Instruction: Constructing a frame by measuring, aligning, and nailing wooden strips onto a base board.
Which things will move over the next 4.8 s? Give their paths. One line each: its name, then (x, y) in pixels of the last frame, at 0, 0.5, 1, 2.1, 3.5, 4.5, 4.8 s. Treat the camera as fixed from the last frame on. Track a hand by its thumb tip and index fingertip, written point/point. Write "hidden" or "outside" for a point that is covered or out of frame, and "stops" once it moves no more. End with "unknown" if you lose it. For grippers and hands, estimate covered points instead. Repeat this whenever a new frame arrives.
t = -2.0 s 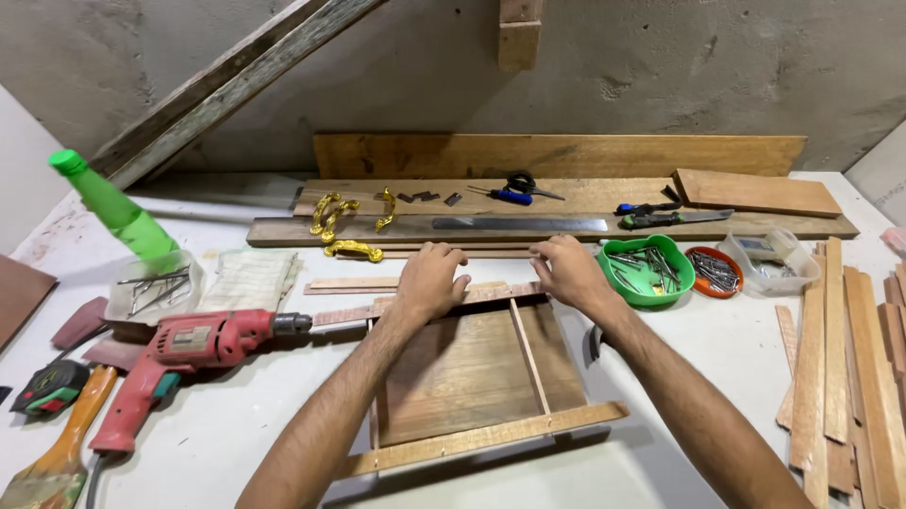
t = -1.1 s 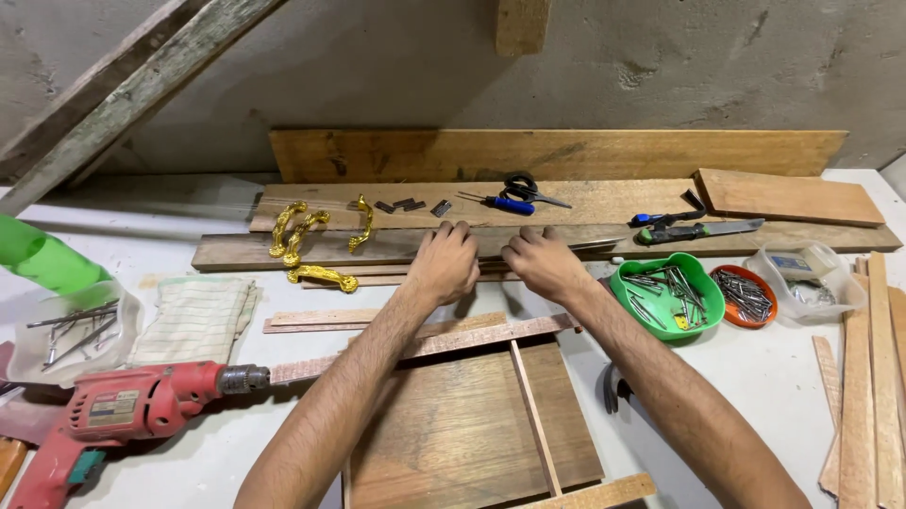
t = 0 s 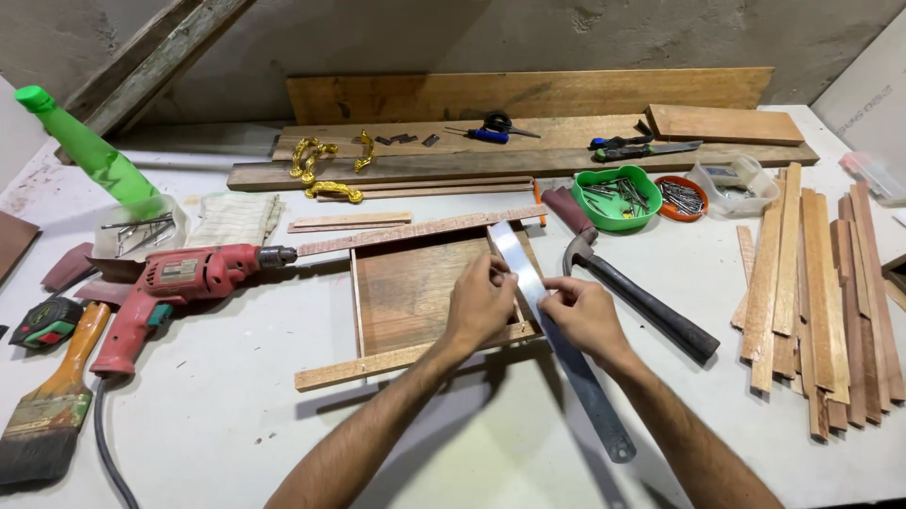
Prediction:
steel ruler: (556, 332) (538, 334) (538, 336) (531, 330) (558, 340) (382, 350) (383, 349)
left hand: (514, 276)/(503, 270) (497, 260)/(484, 258) (495, 258)/(489, 263) (498, 254)/(492, 260) (499, 310)/(496, 281) (359, 301)/(366, 291) (363, 298)/(369, 291)
right hand: (542, 301)/(542, 287) (527, 303)/(527, 287) (529, 302)/(530, 278) (527, 297)/(527, 288) (541, 292)/(542, 278) (381, 312)/(388, 293) (383, 312)/(388, 297)

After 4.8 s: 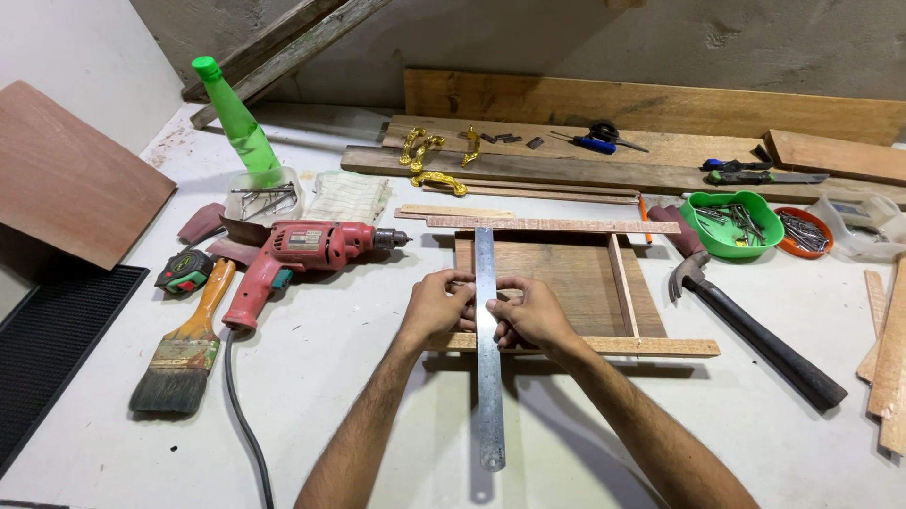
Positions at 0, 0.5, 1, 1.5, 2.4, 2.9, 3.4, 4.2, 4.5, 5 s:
steel ruler: (488, 339) (601, 300) (675, 296) (653, 266) (560, 203) (565, 183) (566, 176) stops
wooden strip frame: (546, 280) (549, 288) (521, 289) (521, 293) (512, 288) (512, 288) (512, 288) (522, 284) (532, 290) (548, 290)
short pale wooden strip: (457, 209) (457, 209) (457, 209) (457, 209) (454, 202) (466, 202) (488, 182) (530, 240) (535, 248) (547, 244)
left hand: (471, 287)/(474, 280) (577, 328)/(564, 303) (554, 372)/(537, 352) (550, 379)/(527, 363) (476, 217)/(484, 202) (486, 208)/(485, 196) (517, 185)/(518, 178) (457, 224)/(448, 223) (468, 246)/(461, 237) (491, 252)/(485, 233)
right hand: (490, 303)/(492, 289) (592, 256)/(580, 251) (664, 300)/(663, 274) (624, 263)/(628, 238) (527, 202)/(527, 184) (545, 185)/(540, 166) (556, 173)/(554, 155) (591, 240)/(585, 241) (599, 242)/(592, 241) (603, 235)/(598, 238)

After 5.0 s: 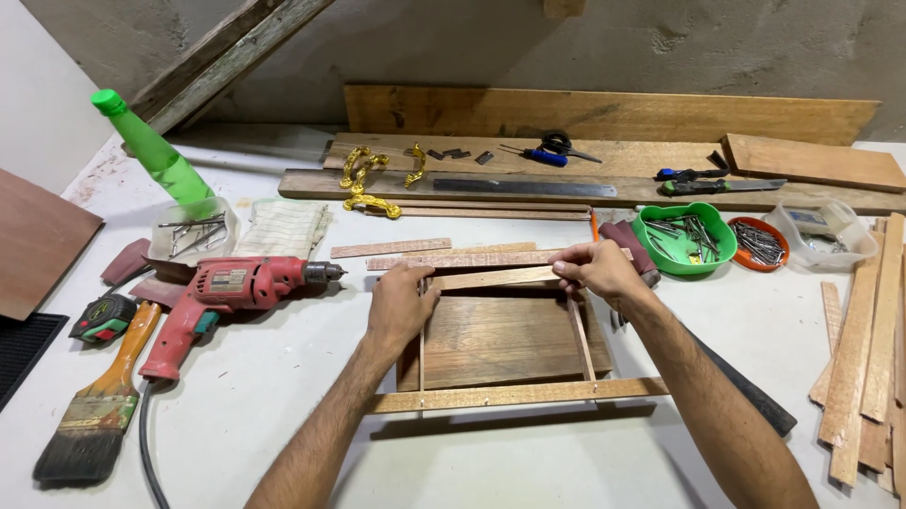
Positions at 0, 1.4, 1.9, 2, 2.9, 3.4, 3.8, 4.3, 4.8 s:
short pale wooden strip: (498, 277) (504, 273) (529, 291) (537, 301) (475, 222) (488, 224) stops
short pinkish wooden strip: (391, 247) (391, 247) (391, 247) (391, 247) (398, 246) (457, 218) (535, 276) (533, 282) (519, 258)
left hand: (437, 290)/(431, 269) (444, 284)/(434, 280) (468, 279)/(465, 263) (478, 282)/(477, 264) (395, 252)/(402, 235) (452, 218)/(453, 211) (523, 283)/(527, 268) (497, 296)/(499, 274) (474, 270)/(477, 250)
right hand: (556, 264)/(552, 267) (568, 267)/(570, 259) (588, 307)/(588, 315) (595, 324)/(596, 336) (522, 225)/(529, 211) (510, 218)/(511, 200) (581, 276)/(578, 283) (587, 274)/(587, 277) (576, 248)/(571, 246)

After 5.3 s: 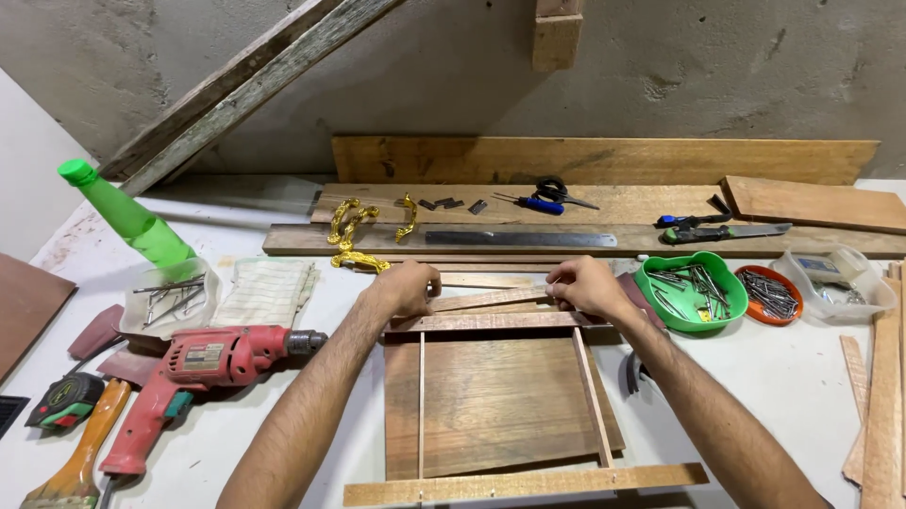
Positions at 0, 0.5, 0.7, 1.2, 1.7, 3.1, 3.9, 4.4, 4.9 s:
short pinkish wooden strip: (484, 298) (480, 286) (476, 286) (472, 283) (472, 286) (467, 295) stops
long wooden strip: (474, 267) (471, 265) (471, 265) (469, 267) (464, 266) (485, 342) (486, 334) stops
left hand: (430, 316)/(433, 294) (429, 297)/(426, 283) (434, 305)/(432, 276) (437, 284)/(438, 272) (432, 289)/(431, 281) (447, 361)/(443, 343) (511, 350)/(514, 321) (518, 341)/(519, 325) (515, 345)/(519, 328)
right hand: (550, 288)/(551, 284) (533, 267)/(534, 254) (533, 268)/(536, 252) (538, 258)/(532, 248) (541, 260)/(528, 255) (570, 353)/(570, 337) (626, 330)/(643, 314) (635, 327)/(635, 316) (632, 327)/(632, 318)

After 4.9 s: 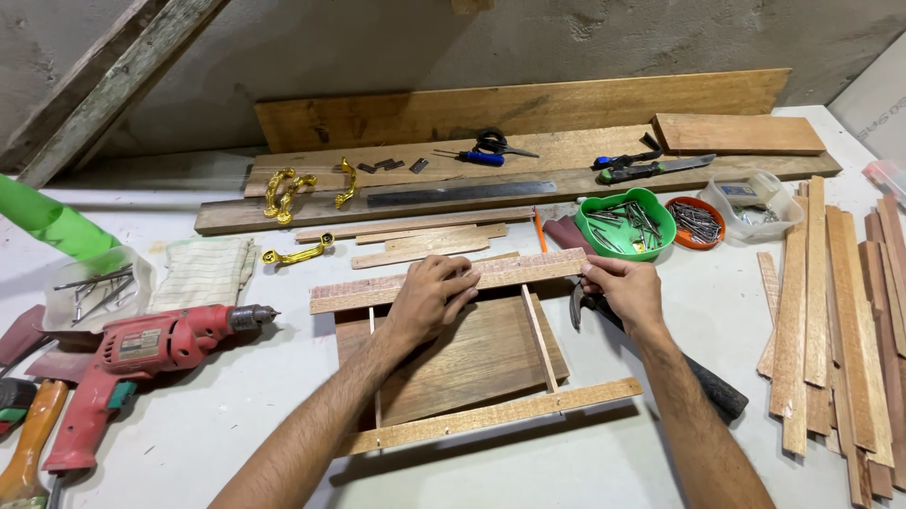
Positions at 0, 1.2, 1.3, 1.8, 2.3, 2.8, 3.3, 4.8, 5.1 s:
long wooden strip: (450, 286) (440, 292) (439, 294) (443, 294) (428, 294) (450, 296) stops
left hand: (475, 296)/(477, 279) (465, 293)/(461, 283) (463, 288)/(459, 287) (450, 295)/(458, 301) (477, 288)/(477, 277) (641, 295)/(643, 289) (702, 222)/(701, 216) (707, 215)/(699, 211) (727, 202)/(722, 194)
right hand: (586, 267)/(586, 258) (525, 296)/(519, 278) (521, 293)/(518, 281) (523, 297)/(514, 284) (535, 308)/(525, 275) (679, 289)/(677, 282) (715, 219)/(715, 216) (702, 214)/(707, 201) (729, 196)/(726, 193)

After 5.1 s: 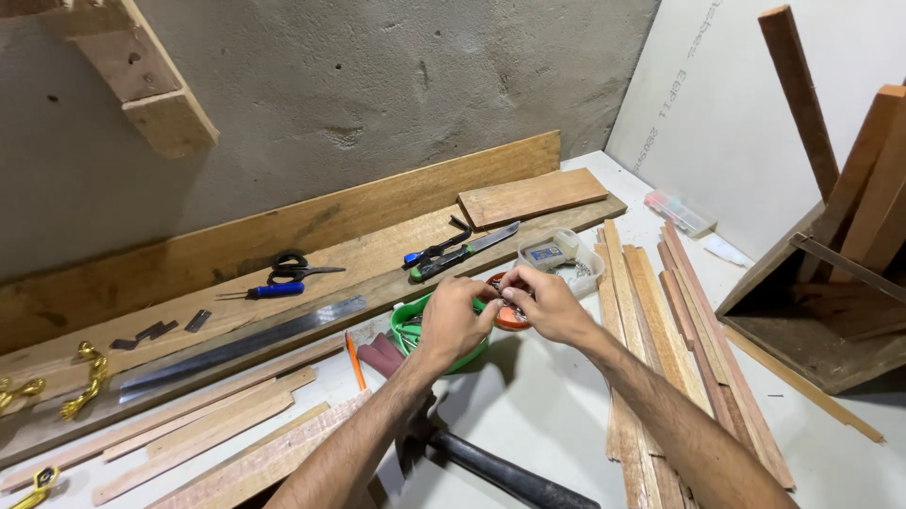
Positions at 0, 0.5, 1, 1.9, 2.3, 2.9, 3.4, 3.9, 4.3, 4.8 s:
claw hammer with black handle: (495, 469) (495, 469) (509, 480) (440, 469) (431, 481) (409, 498) outside outside outside outside
long wooden strip: (269, 471) (269, 471) outside outside outside outside outside outside outside outside
small nail: (500, 297) (442, 374) (282, 463) (275, 467) (281, 460) (281, 469) (278, 470) (280, 472) (278, 483) (278, 483)
left hand: (499, 307)/(494, 298) (450, 378)/(455, 373) (295, 456)/(291, 449) (283, 462)/(284, 457) (288, 457)/(289, 454) (288, 466)/(286, 458) (291, 474)/(284, 465) (286, 475)/(285, 463) (254, 487)/(256, 464) (259, 490)/(247, 488)
right hand: (507, 293)/(505, 289) (474, 393)/(480, 385) (442, 468)/(453, 439) (373, 423)/(379, 426) (352, 439)/(373, 444) (321, 482)/(330, 433) (287, 508)/(307, 484) outside/(299, 484) outside/(308, 488) outside/(299, 484)

